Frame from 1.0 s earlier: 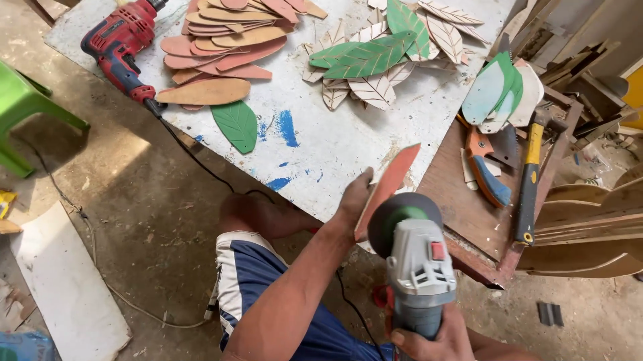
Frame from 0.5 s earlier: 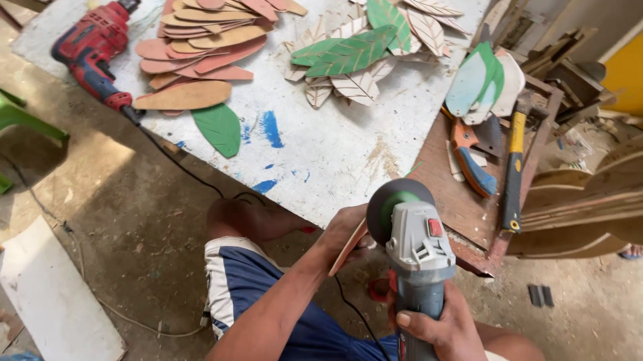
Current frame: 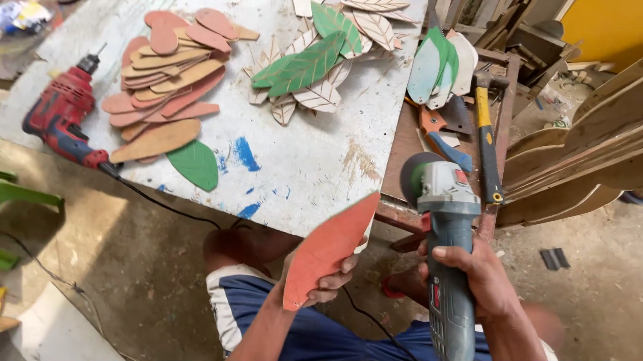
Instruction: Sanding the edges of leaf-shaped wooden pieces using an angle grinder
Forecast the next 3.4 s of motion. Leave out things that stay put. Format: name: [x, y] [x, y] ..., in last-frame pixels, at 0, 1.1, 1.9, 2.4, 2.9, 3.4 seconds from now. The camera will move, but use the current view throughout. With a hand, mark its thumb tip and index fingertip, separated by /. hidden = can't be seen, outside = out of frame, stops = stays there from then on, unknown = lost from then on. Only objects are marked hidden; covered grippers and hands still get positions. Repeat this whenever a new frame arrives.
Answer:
grey and blue angle grinder: [448, 229] [414, 244] [421, 229] [417, 226] [402, 236] [425, 228]
wooden leaf with one red and one green side: [328, 249] [336, 203] [323, 213] [326, 220] [329, 227] [323, 237]
left hand: [326, 242]/[362, 242] [321, 225]/[327, 204] [315, 229]/[324, 211] [316, 240]/[324, 215] stops
right hand: [437, 252]/[428, 238] [399, 278]/[387, 250] [410, 259]/[395, 232] [406, 255]/[395, 245] [392, 272]/[382, 245] [411, 258]/[403, 243]

